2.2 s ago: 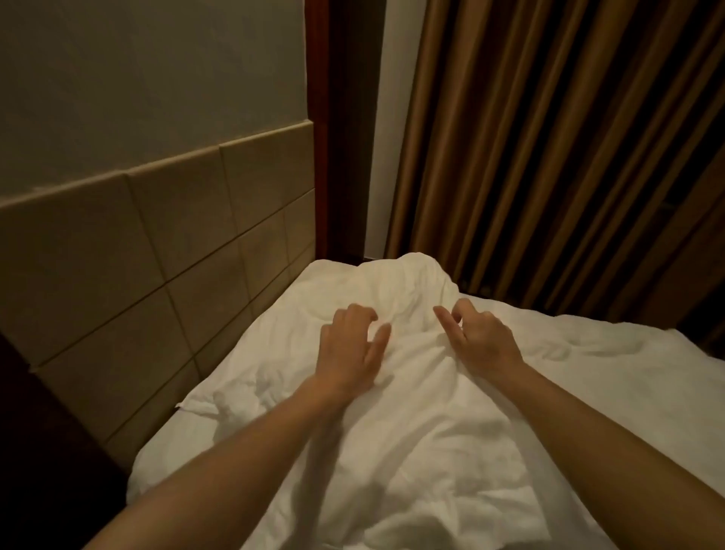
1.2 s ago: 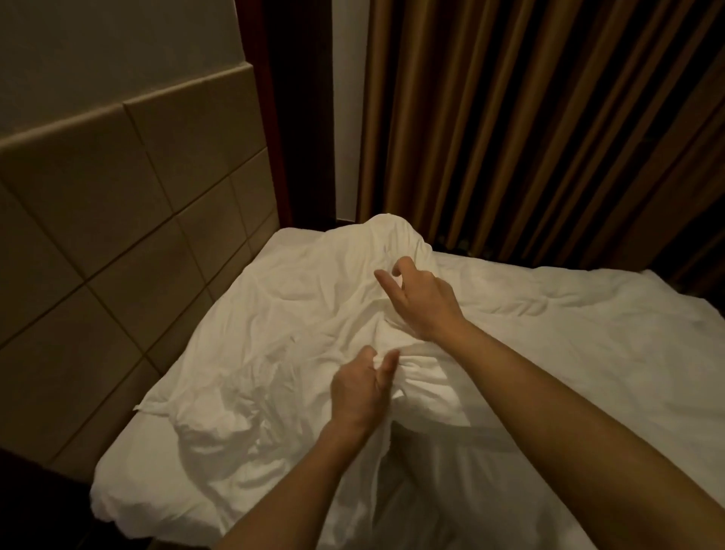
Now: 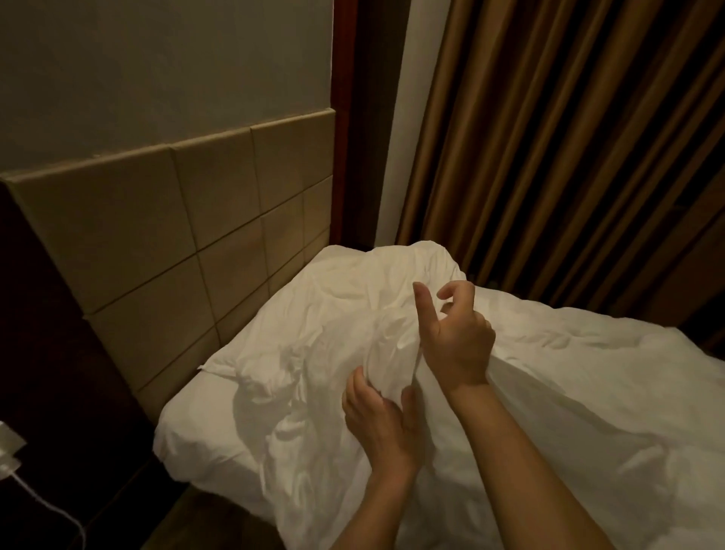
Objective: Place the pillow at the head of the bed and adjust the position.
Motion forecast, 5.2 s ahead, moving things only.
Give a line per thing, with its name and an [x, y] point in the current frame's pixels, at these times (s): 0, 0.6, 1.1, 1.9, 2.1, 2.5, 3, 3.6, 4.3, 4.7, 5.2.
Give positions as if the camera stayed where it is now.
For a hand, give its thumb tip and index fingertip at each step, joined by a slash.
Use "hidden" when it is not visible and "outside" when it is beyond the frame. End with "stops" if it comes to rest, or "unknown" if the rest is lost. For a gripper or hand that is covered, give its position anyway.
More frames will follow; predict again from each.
white quilt: [504, 414] [533, 383] [504, 319] [431, 320] [431, 320] [433, 318] [426, 317] [434, 324] [454, 350] [454, 350] [427, 341]
left hand: [403, 374]/[366, 369] [372, 269]/[364, 310] [394, 210]/[366, 238] [333, 278]/[316, 278] [332, 315]/[315, 312] [356, 322]/[333, 316] [365, 318]/[319, 314] [359, 310]/[313, 305] [377, 368]/[332, 351] [378, 388]/[333, 358] [339, 358]/[314, 345]
right hand: [425, 284]/[439, 295] [466, 289]/[475, 296] [456, 233]/[453, 245] [366, 303]/[378, 294] [390, 320]/[412, 313] [353, 293]/[369, 284] [327, 240]/[343, 241] [327, 268]/[333, 258] [413, 381]/[363, 347] [387, 405]/[349, 370] [349, 385]/[333, 358]

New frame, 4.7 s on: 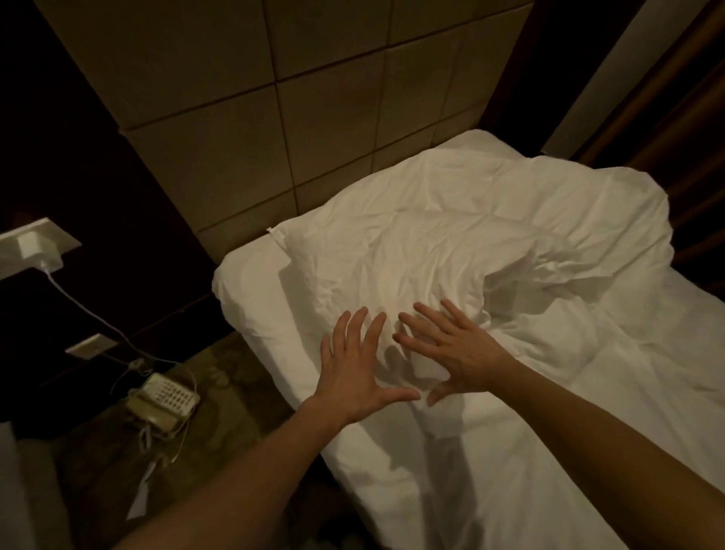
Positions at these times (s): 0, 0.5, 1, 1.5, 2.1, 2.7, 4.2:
white quilt: [578, 391] [542, 342] [502, 295] [505, 177] [527, 366] stops
left hand: [418, 390]/[380, 311] [392, 309]/[374, 271] [378, 247]/[371, 271] outside/[383, 25] [438, 86]/[422, 67] [721, 460]/[668, 374] outside
right hand: [427, 405]/[400, 330] [393, 344]/[393, 297] [377, 271]/[400, 275] [404, 22]/[420, 46] [451, 121]/[485, 102] outside outside

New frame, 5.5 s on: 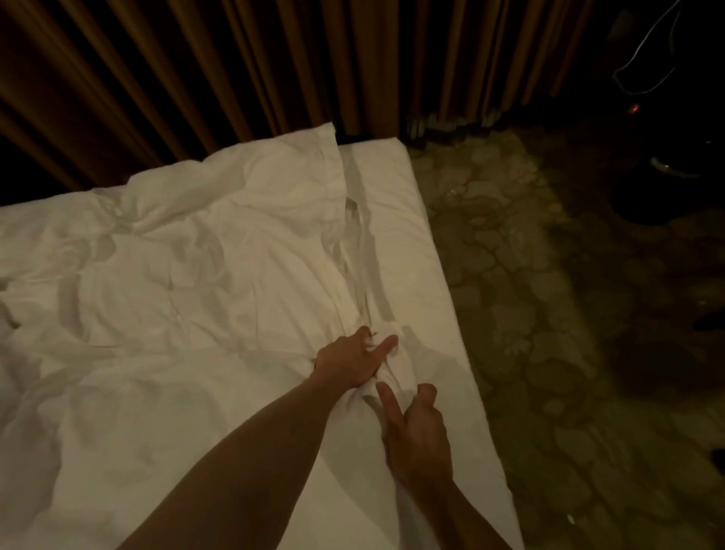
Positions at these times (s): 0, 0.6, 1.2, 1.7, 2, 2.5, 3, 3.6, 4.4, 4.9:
white quilt: [125, 357] [161, 313] [131, 329] [131, 329] [131, 329] [131, 329] [131, 329] outside outside [192, 320]
left hand: [398, 334]/[372, 335] [548, 125]/[515, 187] [417, 336]/[383, 304] outside outside outside outside outside outside outside
right hand: [383, 376]/[413, 381] [619, 205]/[643, 220] [447, 391]/[485, 340] outside unknown

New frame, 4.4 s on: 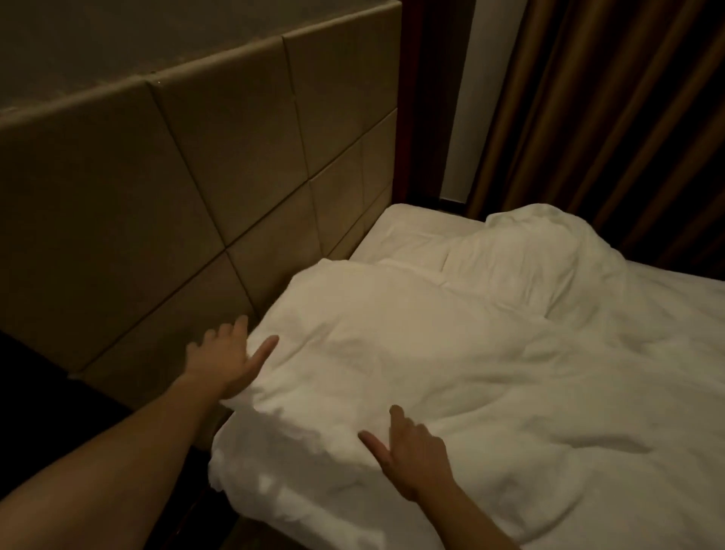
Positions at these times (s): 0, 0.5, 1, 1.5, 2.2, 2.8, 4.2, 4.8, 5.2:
white quilt: [555, 403] [593, 398] [593, 398] [519, 279] [533, 214] [557, 273] [562, 199] [599, 389] [599, 389]
left hand: [278, 333]/[250, 318] [386, 235]/[367, 233] [456, 219]/[434, 225] [453, 230]/[438, 250] [465, 126]/[444, 153] [451, 191]/[427, 214] outside/[455, 30] [477, 217]/[448, 214] [703, 267]/[631, 246]
right hand: [369, 428]/[394, 393] [447, 285]/[468, 277] [517, 234]/[531, 230] [474, 227]/[480, 222] [503, 144]/[511, 157] [475, 236]/[480, 240] [603, 82]/[604, 102] [522, 234]/[538, 224] outside

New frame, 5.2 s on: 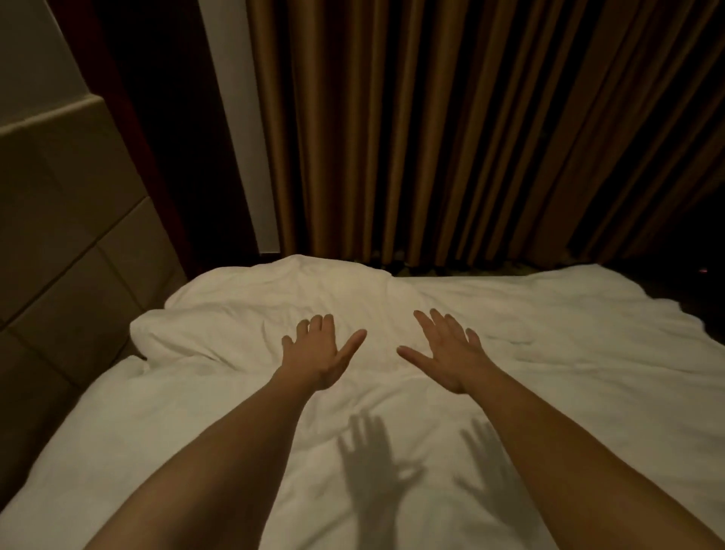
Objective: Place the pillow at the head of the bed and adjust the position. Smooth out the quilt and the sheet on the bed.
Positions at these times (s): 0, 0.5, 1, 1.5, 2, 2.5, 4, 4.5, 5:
white quilt: [425, 403] [425, 403] [425, 403] [425, 403] [629, 412] [647, 425] [312, 397] [248, 416] [201, 505]
left hand: [368, 333]/[336, 318] outside/[688, 394] outside outside outside outside [56, 537]/outside [46, 480]/[41, 500] outside
right hand: [410, 348]/[427, 311] outside outside outside outside outside [187, 525]/[219, 486] outside/[113, 510] outside

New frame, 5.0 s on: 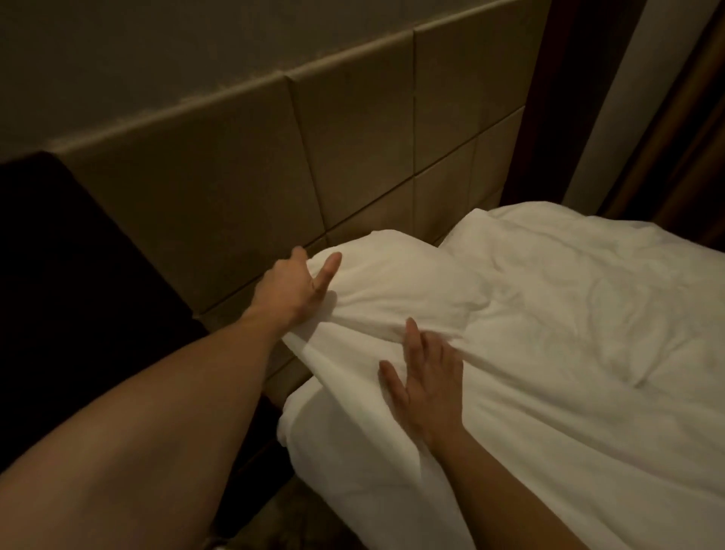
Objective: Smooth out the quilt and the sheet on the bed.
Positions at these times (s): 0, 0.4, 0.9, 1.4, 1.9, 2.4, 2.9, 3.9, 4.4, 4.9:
white quilt: [566, 397] [633, 485] [600, 402] [675, 361] [720, 494] [720, 494] [720, 494] [720, 494] outside outside
left hand: [326, 262]/[295, 269] [342, 370]/[304, 346] [453, 345]/[439, 340] [577, 205]/[536, 214] [609, 325]/[580, 296] outside unknown
right hand: [380, 363]/[407, 323] [393, 443]/[421, 395] [505, 373]/[536, 367] [657, 243]/[690, 252] [673, 355]/[685, 332] outside unknown

